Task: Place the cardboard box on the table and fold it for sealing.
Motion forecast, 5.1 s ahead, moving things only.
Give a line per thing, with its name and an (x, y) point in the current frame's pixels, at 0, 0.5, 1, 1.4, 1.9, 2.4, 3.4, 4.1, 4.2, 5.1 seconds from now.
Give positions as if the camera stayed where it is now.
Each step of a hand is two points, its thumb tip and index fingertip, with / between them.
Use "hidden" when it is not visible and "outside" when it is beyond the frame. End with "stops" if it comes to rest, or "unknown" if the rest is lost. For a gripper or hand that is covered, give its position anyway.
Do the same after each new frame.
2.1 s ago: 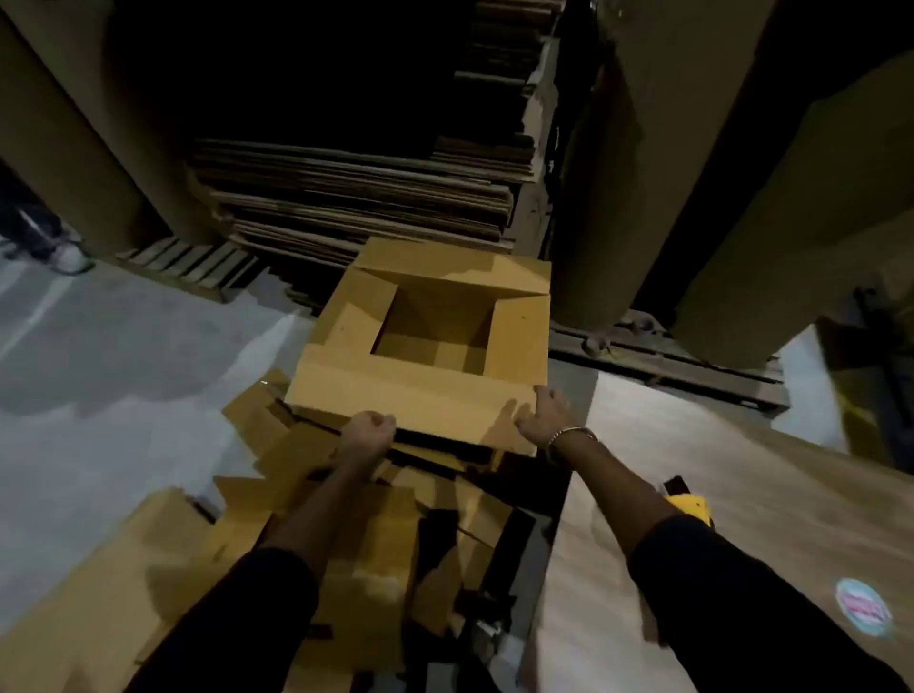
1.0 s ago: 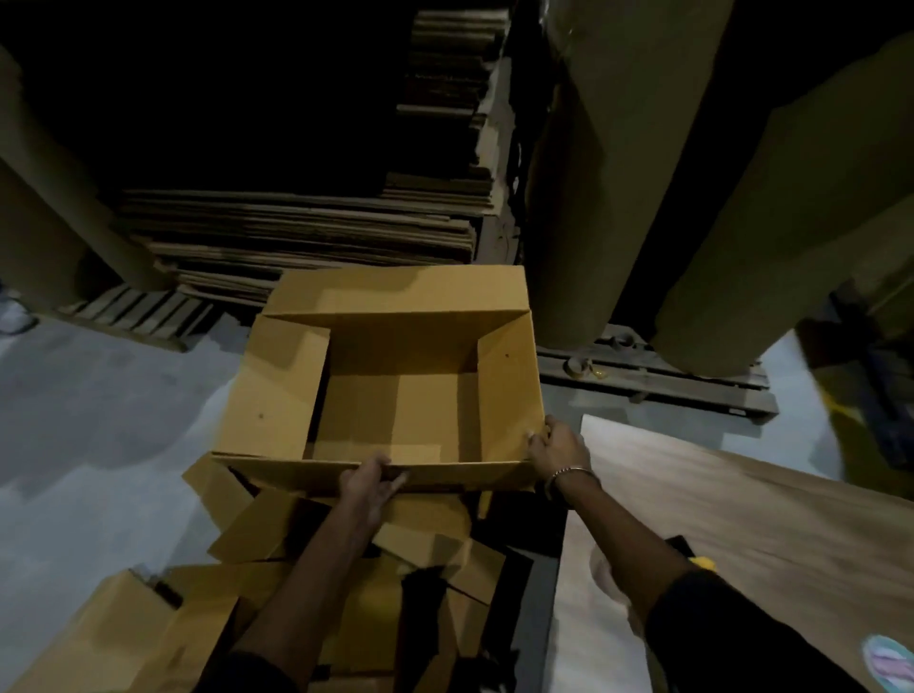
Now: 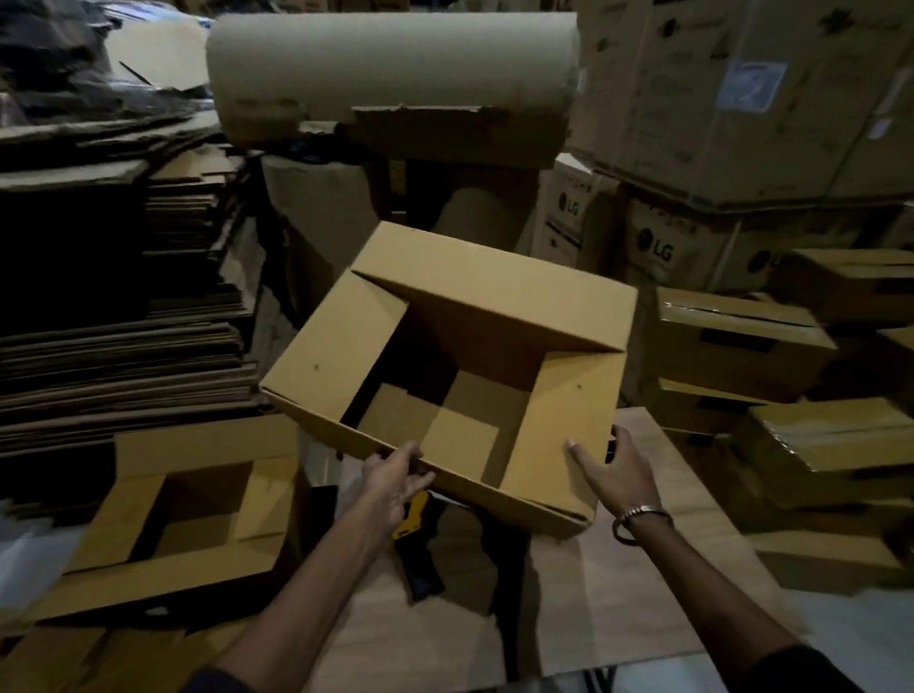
brown cardboard box: (457, 386) (553, 458) (546, 465) (532, 468) (535, 461) (547, 454) (543, 458) (542, 470) (545, 473) (576, 475)
left hand: (423, 450)/(403, 454) (521, 482)/(514, 486) (486, 446)/(475, 464) (476, 455)/(452, 478) (458, 439)/(456, 435) (568, 458)/(536, 435) (567, 463)/(538, 442) (607, 481)/(583, 459) (650, 484)/(624, 463) (497, 412)/(453, 411)
right hand: (571, 442)/(601, 432) (668, 501)/(704, 505) (641, 478)/(653, 489) (616, 495)/(611, 480) (615, 496)/(617, 489) (615, 509)/(614, 477) (640, 366)/(643, 392) (627, 442)/(631, 419) (643, 438)/(640, 412) (665, 443)/(674, 421)

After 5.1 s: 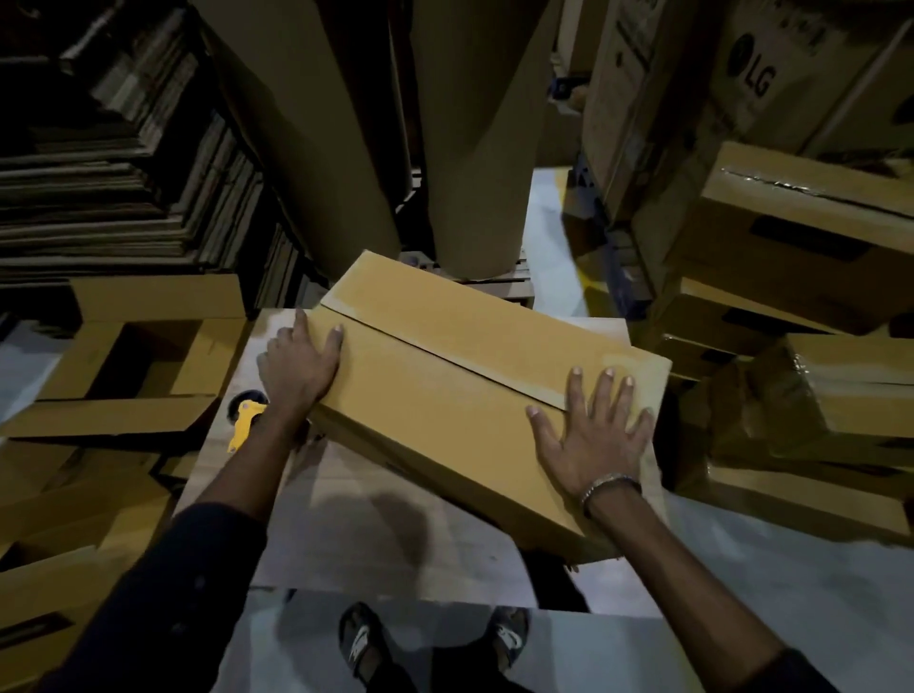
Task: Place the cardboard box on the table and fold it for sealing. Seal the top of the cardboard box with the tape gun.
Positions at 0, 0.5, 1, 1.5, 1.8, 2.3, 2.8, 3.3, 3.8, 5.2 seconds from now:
brown cardboard box: (478, 400) (487, 405) (498, 403) stops
yellow and black tape gun: (249, 421) (249, 421) (246, 427) (250, 430) (275, 432) (237, 397) (300, 372) (451, 394) (491, 399) (358, 333)
left hand: (338, 326)/(294, 315) (326, 401)/(275, 400) (222, 443)/(208, 434) (197, 469)/(210, 486) (180, 474)/(220, 495) (176, 466)/(200, 479) (206, 329)/(240, 339) (355, 351)/(376, 333) (419, 401)/(413, 365) (292, 362)/(303, 352)
right hand: (541, 404)/(583, 370) (555, 389)/(585, 341) (431, 391)/(450, 360) (198, 497)/(215, 501) (201, 474)/(247, 475) (184, 433)/(186, 438) (243, 443)/(239, 435) (427, 480)/(412, 458) (494, 477)/(474, 461) (402, 377)/(386, 379)

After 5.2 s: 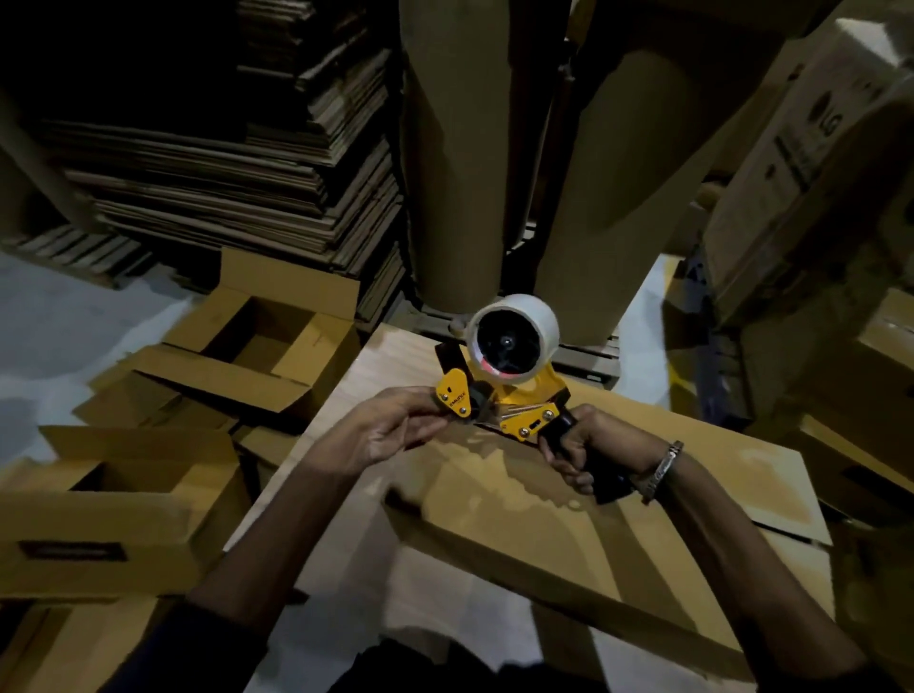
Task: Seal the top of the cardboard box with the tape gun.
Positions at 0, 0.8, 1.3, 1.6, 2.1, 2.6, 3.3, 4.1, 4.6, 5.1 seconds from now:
brown cardboard box: (614, 514) (614, 514) (614, 514) (614, 514) (614, 514) (614, 514) (614, 514) (597, 497) (596, 497) (586, 493)
yellow and black tape gun: (511, 397) (456, 387) (463, 394) (465, 398) (515, 414) (511, 420) (586, 452) (671, 487) (755, 519) (759, 521)
left hand: (444, 407)/(456, 399) (418, 408)/(420, 393) (418, 412)/(423, 419) (439, 434)/(431, 398) (440, 439)/(427, 399) (433, 403)/(428, 433) (524, 457)/(500, 412) (600, 498)/(575, 446) (625, 511)/(600, 454) (769, 613)/(690, 505)
right hand: (574, 469)/(550, 463) (510, 439)/(506, 439) (508, 440)/(497, 443) (503, 442)/(496, 444) (556, 457)/(554, 465) (558, 460)/(554, 466) (635, 498)/(632, 500) (736, 547)/(725, 543) (834, 588)/(820, 579) (834, 590)/(825, 580)

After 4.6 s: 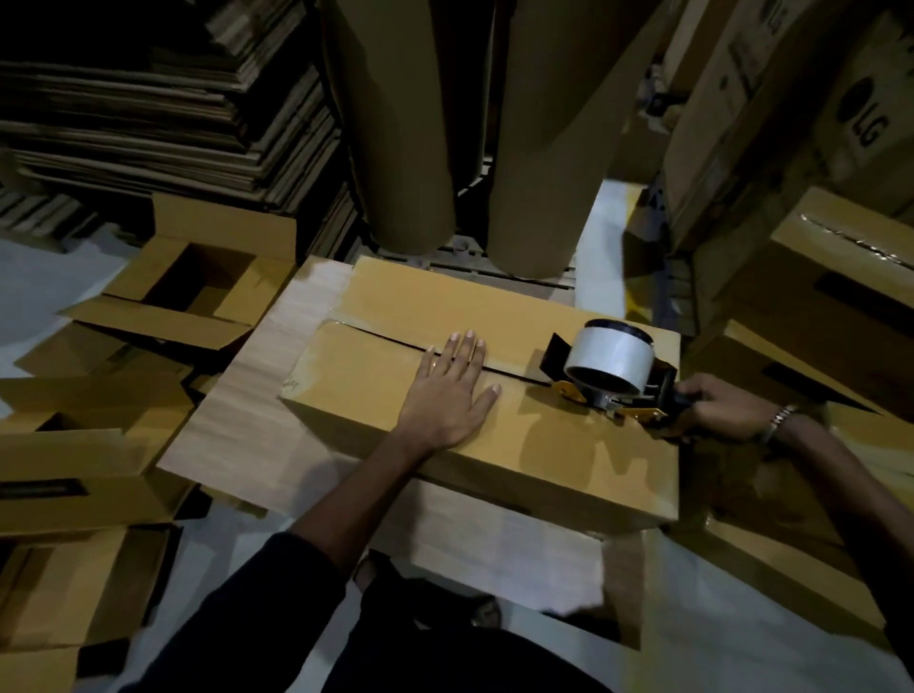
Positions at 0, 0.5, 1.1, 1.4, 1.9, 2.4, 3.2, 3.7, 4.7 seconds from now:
brown cardboard box: (493, 389) (483, 384) (478, 379) (468, 380) (477, 380) (483, 388) (482, 388) (473, 378) (473, 376)
yellow and black tape gun: (608, 383) (615, 386) (701, 402) (694, 404) (743, 419) (752, 435) (710, 489) (762, 477) (785, 365)
left hand: (495, 386)/(478, 340) (602, 453)/(555, 377) (674, 469)/(613, 388) (695, 481)/(628, 389) (686, 478)/(646, 394) (684, 473)/(674, 406) (679, 472)/(670, 406) (681, 465)/(685, 406) (709, 322)/(728, 376)
right hand: (667, 432)/(656, 426) (670, 435)/(664, 428) (780, 446)/(779, 446) (780, 449)/(783, 446) (810, 470)/(814, 469) (779, 487)/(783, 488) (771, 521)/(782, 541) (817, 532)/(811, 543) (763, 442)/(750, 434)

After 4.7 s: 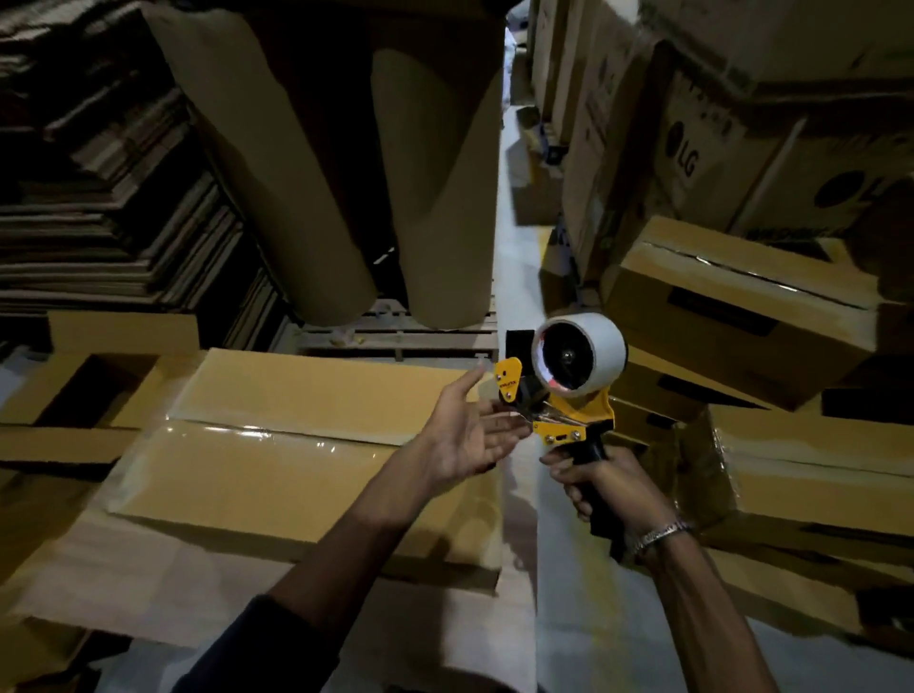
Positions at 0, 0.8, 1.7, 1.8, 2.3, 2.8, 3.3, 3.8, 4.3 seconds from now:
brown cardboard box: (314, 460) (314, 460) (314, 460) (314, 460) (314, 460) (314, 460) (314, 460) (313, 441) (309, 448)
yellow and black tape gun: (564, 397) (541, 374) (532, 374) (532, 375) (528, 396) (529, 437) (539, 471) (540, 488) (539, 550)
left hand: (491, 369)/(524, 415) (494, 363)/(504, 361) (489, 400)/(511, 382) (492, 399)/(510, 385) (493, 391)/(506, 374) (517, 370)/(492, 390) (515, 377)/(517, 381) (503, 439)/(522, 432) (504, 435)/(515, 435)
right hand: (556, 475)/(547, 468) (513, 438)/(509, 428) (507, 436)/(504, 428) (507, 437)/(504, 428) (504, 464)/(501, 457) (498, 511)/(492, 500) (501, 552)/(500, 547) (489, 564)/(494, 550) (493, 632)/(489, 633)

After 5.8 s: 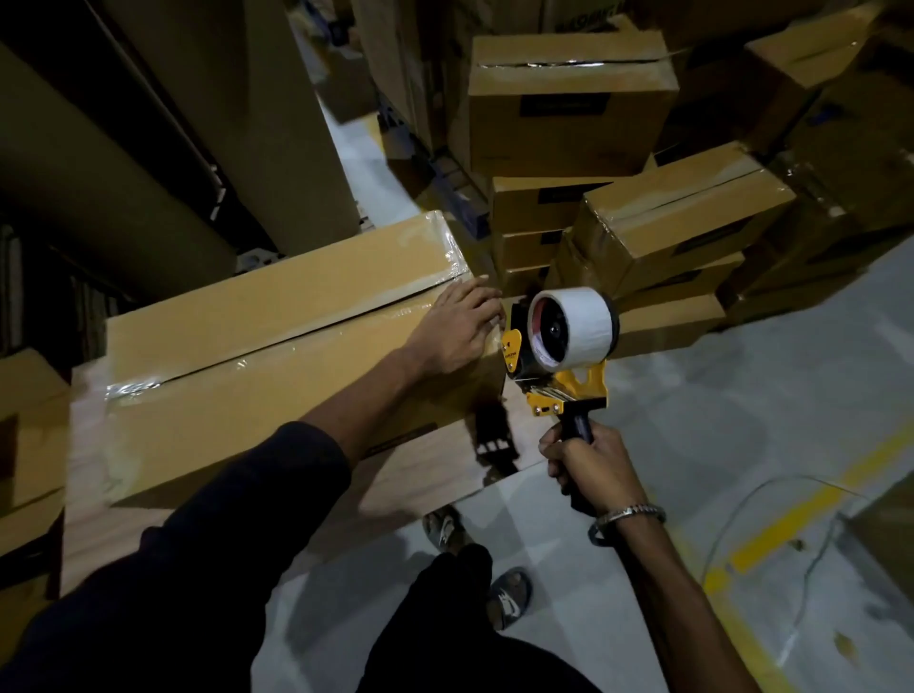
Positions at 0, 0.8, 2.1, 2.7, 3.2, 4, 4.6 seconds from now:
yellow and black tape gun: (561, 367) (548, 391) (576, 374) (272, 337) (168, 340) (106, 315) (85, 310)
left hand: (495, 319)/(502, 313) (495, 322)/(501, 318) (452, 404)/(471, 373) (188, 324)/(236, 342) (93, 330)/(160, 363) (84, 333)/(88, 329) (115, 323)/(132, 316)
right hand: (553, 453)/(547, 451) (515, 471)/(504, 470) (536, 446)/(523, 437) (263, 440)/(249, 430) (152, 431)/(140, 418) (114, 395)/(101, 389) (82, 367)/(101, 381)

